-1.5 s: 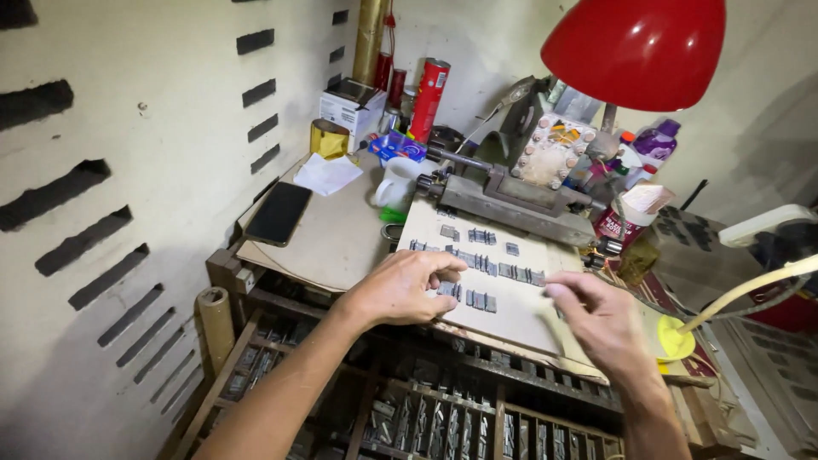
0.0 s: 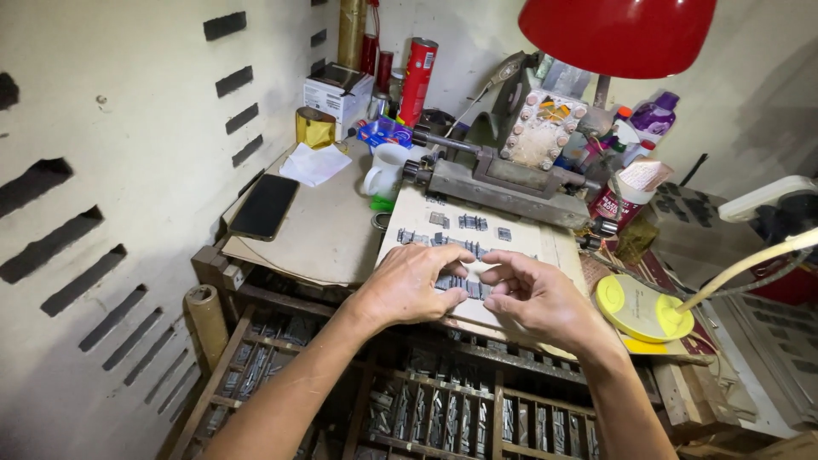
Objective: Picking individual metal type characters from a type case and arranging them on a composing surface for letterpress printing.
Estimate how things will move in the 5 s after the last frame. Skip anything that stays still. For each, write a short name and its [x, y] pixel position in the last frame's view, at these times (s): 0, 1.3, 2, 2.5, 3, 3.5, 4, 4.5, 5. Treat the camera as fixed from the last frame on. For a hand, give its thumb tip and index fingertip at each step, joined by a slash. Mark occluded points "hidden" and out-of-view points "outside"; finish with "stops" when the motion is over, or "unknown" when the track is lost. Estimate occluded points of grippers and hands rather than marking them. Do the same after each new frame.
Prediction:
striped row of metal type: [452, 284] [443, 284] [412, 286] [416, 290] [419, 287] [434, 289] [447, 288] stops
small block of metal type: [478, 290] [478, 292] [475, 291] [472, 291] [471, 290] [458, 292] [489, 302] stops
left hand: [459, 294]/[474, 262] [454, 289]/[469, 264] [422, 298]/[440, 250] [427, 296]/[440, 257] [424, 299]/[436, 252] [428, 296]/[447, 264] [389, 238]/[411, 224] [383, 235]/[395, 229] [379, 246]/[398, 243]
right hand: [492, 306]/[480, 260] [487, 307]/[482, 268] [466, 288]/[447, 243] [481, 298]/[477, 261] [473, 291]/[465, 267] [462, 304]/[452, 270] [499, 289]/[492, 261] [441, 253]/[423, 216] [432, 253]/[421, 225]

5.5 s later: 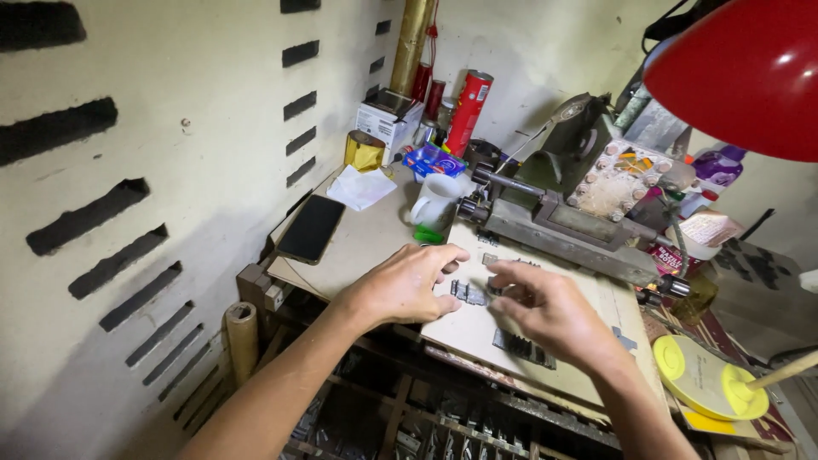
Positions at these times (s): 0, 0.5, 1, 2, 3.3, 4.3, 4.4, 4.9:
single metal type piece: hidden hidden hidden [498, 323] [488, 307] hidden hidden hidden
left hand: [451, 304]/[463, 266] [464, 303]/[474, 278] [458, 306]/[466, 277] [458, 308]/[466, 278] [458, 306]/[466, 278] [458, 307]/[467, 281] [458, 306]/[467, 280] [458, 307]/[470, 274]
right hand: [500, 306]/[485, 271] [490, 317]/[479, 270] [507, 315]/[504, 281] [508, 326]/[501, 302] [499, 317]/[497, 295] [500, 311]/[494, 287] [493, 315]/[487, 282] [514, 322]/[511, 288]

